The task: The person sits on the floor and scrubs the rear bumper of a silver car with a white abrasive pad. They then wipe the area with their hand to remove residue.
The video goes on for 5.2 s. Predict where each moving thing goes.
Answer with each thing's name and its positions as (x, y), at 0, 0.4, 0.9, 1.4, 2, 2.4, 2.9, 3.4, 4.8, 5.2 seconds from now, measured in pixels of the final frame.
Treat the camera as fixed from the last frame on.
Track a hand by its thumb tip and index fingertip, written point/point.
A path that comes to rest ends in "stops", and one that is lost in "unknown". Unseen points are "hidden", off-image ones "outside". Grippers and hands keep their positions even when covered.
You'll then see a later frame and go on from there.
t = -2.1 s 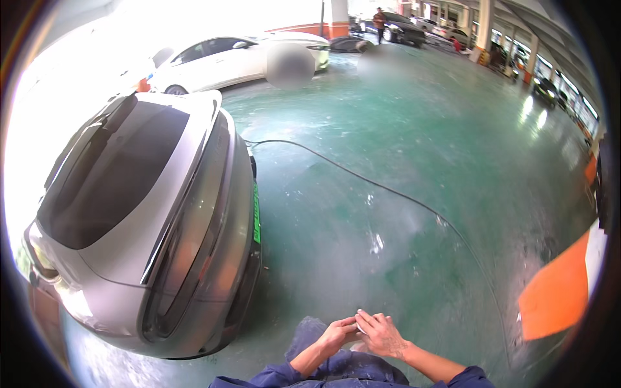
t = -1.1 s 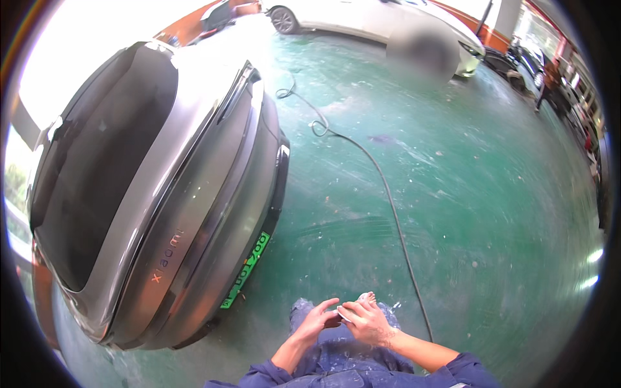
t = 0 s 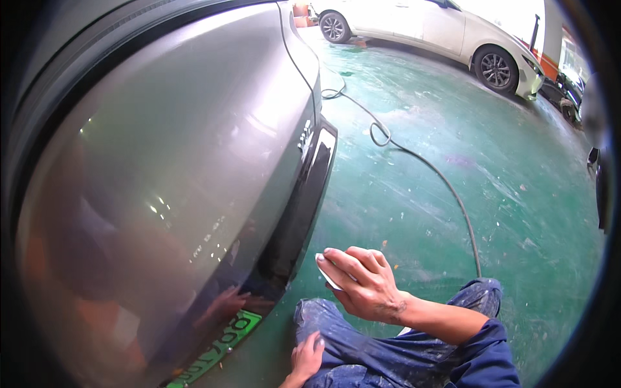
white and purple sandpaper pad: (328, 273) (314, 254) (313, 252) (314, 253) (317, 245) (317, 252) (330, 238) (341, 226) (338, 220) (340, 233)
right hand: (334, 284)/(320, 258) (319, 269)/(306, 240) (319, 264)/(307, 237) (323, 266)/(309, 239) (325, 257)/(313, 231) (326, 262)/(313, 239) (333, 249)/(314, 227) (338, 253)/(316, 231) (331, 255)/(313, 234) (329, 268)/(312, 245)

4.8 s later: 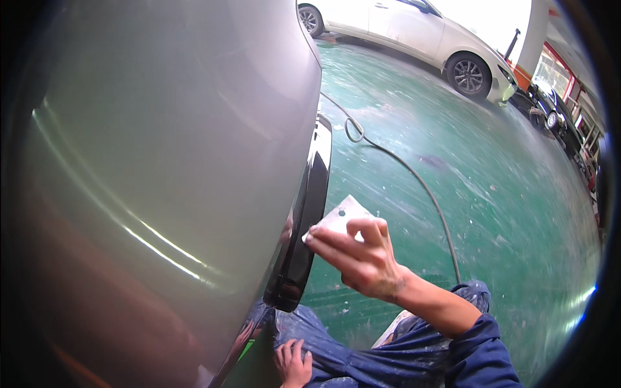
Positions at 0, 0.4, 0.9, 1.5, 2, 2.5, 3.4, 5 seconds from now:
white and purple sandpaper pad: (342, 223) (346, 238) (342, 240) (344, 241) (346, 249) (348, 239) (348, 230) (334, 229)
left hand: (310, 363)/(302, 351) (309, 362)/(301, 350) (307, 362)/(299, 349) (308, 360)/(300, 348) (308, 361)/(299, 348) (309, 361)/(300, 347) (308, 365)/(298, 351) (292, 358)/(287, 343)
right hand: (333, 263)/(314, 241) (333, 280)/(315, 255) (327, 279)/(309, 253) (329, 280)/(312, 256) (328, 289)/(312, 264) (330, 277)/(315, 251) (330, 268)/(316, 240) (318, 250)/(329, 228)

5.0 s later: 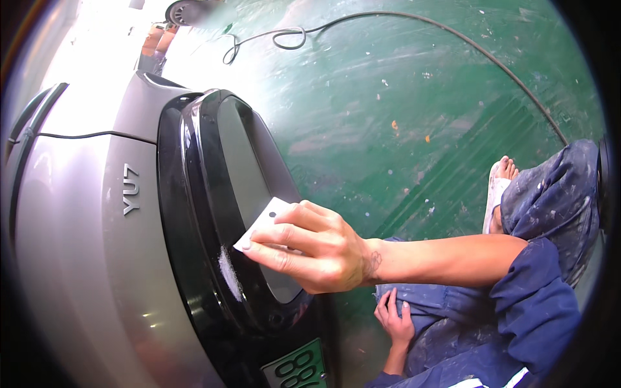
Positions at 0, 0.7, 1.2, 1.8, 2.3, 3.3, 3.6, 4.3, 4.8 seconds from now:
white and purple sandpaper pad: (272, 226) (274, 261) (281, 266) (282, 265) (281, 261) (277, 242) (277, 238) (290, 265) (278, 245)
right hand: (274, 264)/(252, 244) (279, 308)/(252, 290) (284, 313)/(252, 299) (287, 313)/(254, 299) (284, 310)/(257, 291) (281, 296)/(252, 277) (279, 293)/(250, 273) (290, 307)/(264, 293) (284, 291)/(259, 271)

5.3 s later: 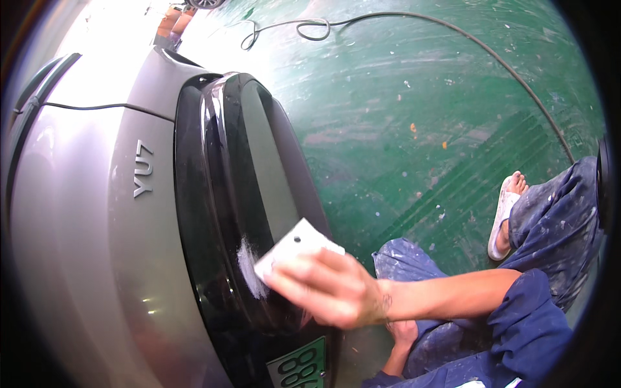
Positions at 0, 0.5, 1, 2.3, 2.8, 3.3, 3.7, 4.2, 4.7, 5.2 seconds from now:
white and purple sandpaper pad: (299, 249) (288, 233) (296, 242) (300, 227) (305, 227) (309, 243) (307, 220) (303, 202) (301, 198) (369, 241)
left hand: (409, 310)/(400, 297) (410, 308)/(399, 294) (410, 306)/(398, 294) (413, 302)/(401, 291) (418, 299)/(407, 288) (419, 298)/(407, 287) (420, 295)/(408, 283) (423, 294)/(411, 282) (423, 294)/(408, 283) (421, 310)/(407, 296)
right hand: (302, 299)/(274, 269) (290, 286)/(262, 249) (293, 296)/(264, 264) (304, 297)/(271, 273) (308, 284)/(270, 269) (320, 296)/(279, 286) (319, 276)/(273, 259) (320, 259)/(268, 243) (318, 253)/(269, 240) (384, 277)/(343, 281)

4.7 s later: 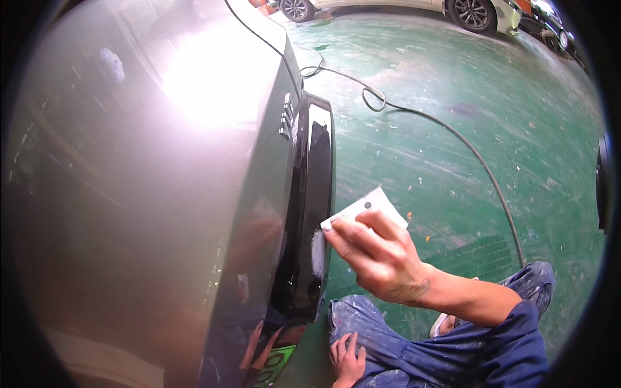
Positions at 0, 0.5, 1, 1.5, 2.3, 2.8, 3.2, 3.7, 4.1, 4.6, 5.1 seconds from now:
white and purple sandpaper pad: (369, 214) (388, 266) (384, 244) (380, 224) (350, 228) (354, 245) (359, 226) (356, 241) (356, 240) (353, 241) (358, 236)
right hand: (353, 260)/(330, 233) (386, 297)/(362, 289) (371, 217)/(331, 177) (385, 227)/(374, 179) (346, 260)/(339, 248) (347, 276)/(336, 270) (346, 264)/(340, 255) (348, 269)/(338, 261) (351, 279)/(335, 269) (352, 273)/(333, 265) (348, 273)/(335, 264)

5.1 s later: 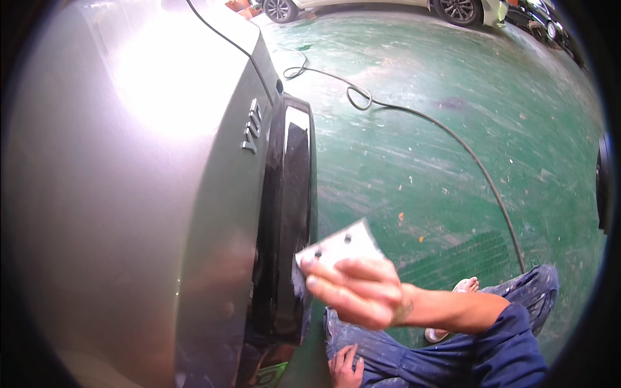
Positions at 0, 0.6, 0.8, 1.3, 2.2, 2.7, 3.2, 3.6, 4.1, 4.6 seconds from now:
white and purple sandpaper pad: (342, 252) (346, 266) (346, 266) (344, 261) (345, 253) (347, 251) (344, 252) (384, 273) (394, 318) (390, 326)
left hand: (362, 366)/(355, 352) (363, 366)/(356, 352) (364, 366)/(356, 352) (363, 366)/(356, 353) (364, 366)/(356, 351) (364, 365)/(356, 351) (364, 365)/(357, 351) (373, 349)/(373, 333) (369, 320)/(361, 315) (373, 326)/(366, 327)
right hand: (332, 292)/(316, 285) (340, 296)/(322, 290) (336, 300)/(323, 291) (335, 299)/(322, 293) (340, 290)/(322, 283) (340, 288)/(323, 278) (337, 289)/(325, 282) (382, 276)/(381, 248) (405, 337)/(388, 298) (389, 348)/(383, 321)

